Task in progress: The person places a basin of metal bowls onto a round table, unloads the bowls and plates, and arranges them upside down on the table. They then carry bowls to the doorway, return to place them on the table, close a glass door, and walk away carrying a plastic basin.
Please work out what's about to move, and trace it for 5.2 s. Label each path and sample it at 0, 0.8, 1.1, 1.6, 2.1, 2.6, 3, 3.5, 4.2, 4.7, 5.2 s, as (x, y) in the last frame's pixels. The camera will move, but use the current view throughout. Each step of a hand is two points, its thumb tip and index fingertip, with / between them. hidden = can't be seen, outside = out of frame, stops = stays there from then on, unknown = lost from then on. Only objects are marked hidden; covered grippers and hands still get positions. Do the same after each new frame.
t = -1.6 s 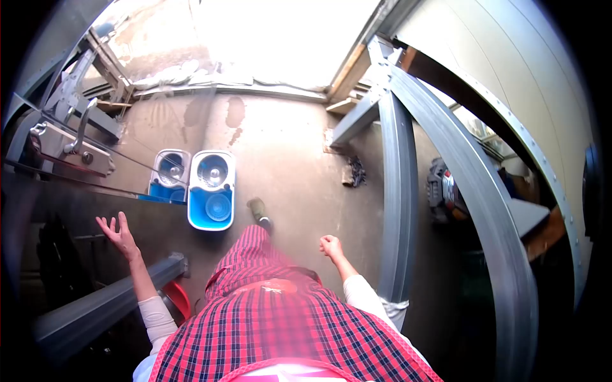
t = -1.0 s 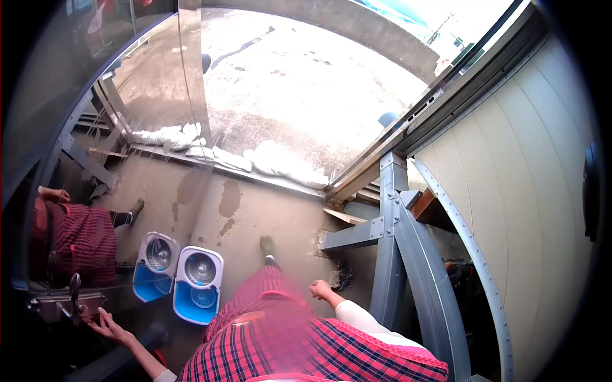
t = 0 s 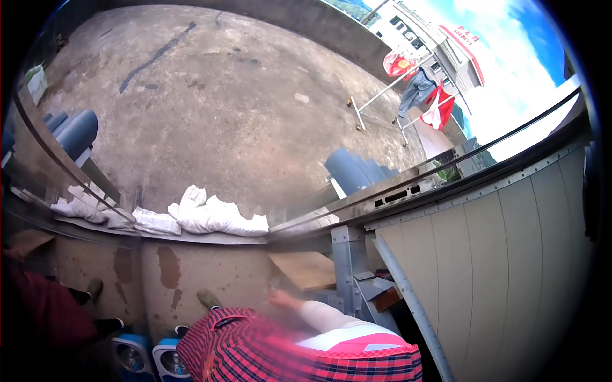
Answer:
metal door with glass pane: (53, 220) (48, 309) (78, 365) hidden hidden hidden hidden hidden outside (359, 302) (368, 241)
right hand: (270, 297)/(273, 300) (248, 307)/(250, 307) (241, 337)/(242, 334) (207, 363)/(209, 361) unknown

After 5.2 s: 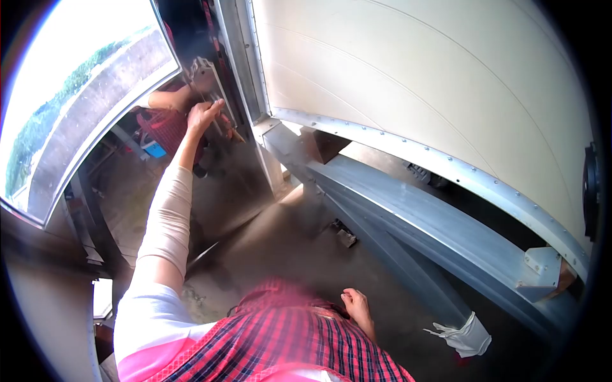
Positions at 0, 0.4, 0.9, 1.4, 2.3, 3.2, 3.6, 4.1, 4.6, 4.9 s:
metal door with glass pane: (129, 134) (131, 129) (140, 124) hidden hidden hidden hidden hidden hidden hidden
left hand: (222, 102)/(215, 115) (216, 93)/(210, 106) (212, 89)/(211, 97) (328, 239)/(331, 233) (397, 352)/(395, 350) outside outside outside outside outside
right hand: (343, 295)/(346, 290) (335, 296)/(339, 292) (327, 290)/(329, 288) (331, 323)/(334, 324) outside outside outside outside outside outside

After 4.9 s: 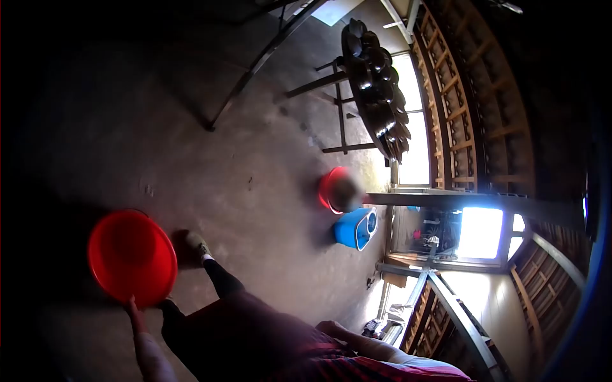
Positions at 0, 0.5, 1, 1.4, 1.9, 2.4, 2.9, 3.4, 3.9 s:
red plastic basin: (132, 259) (96, 294) hidden hidden hidden hidden hidden hidden hidden
left hand: (130, 293)/(127, 289) (80, 334)/(78, 326) unknown
right hand: (317, 333)/(314, 332) (272, 326)/(270, 324) (209, 326)/(212, 323) unknown

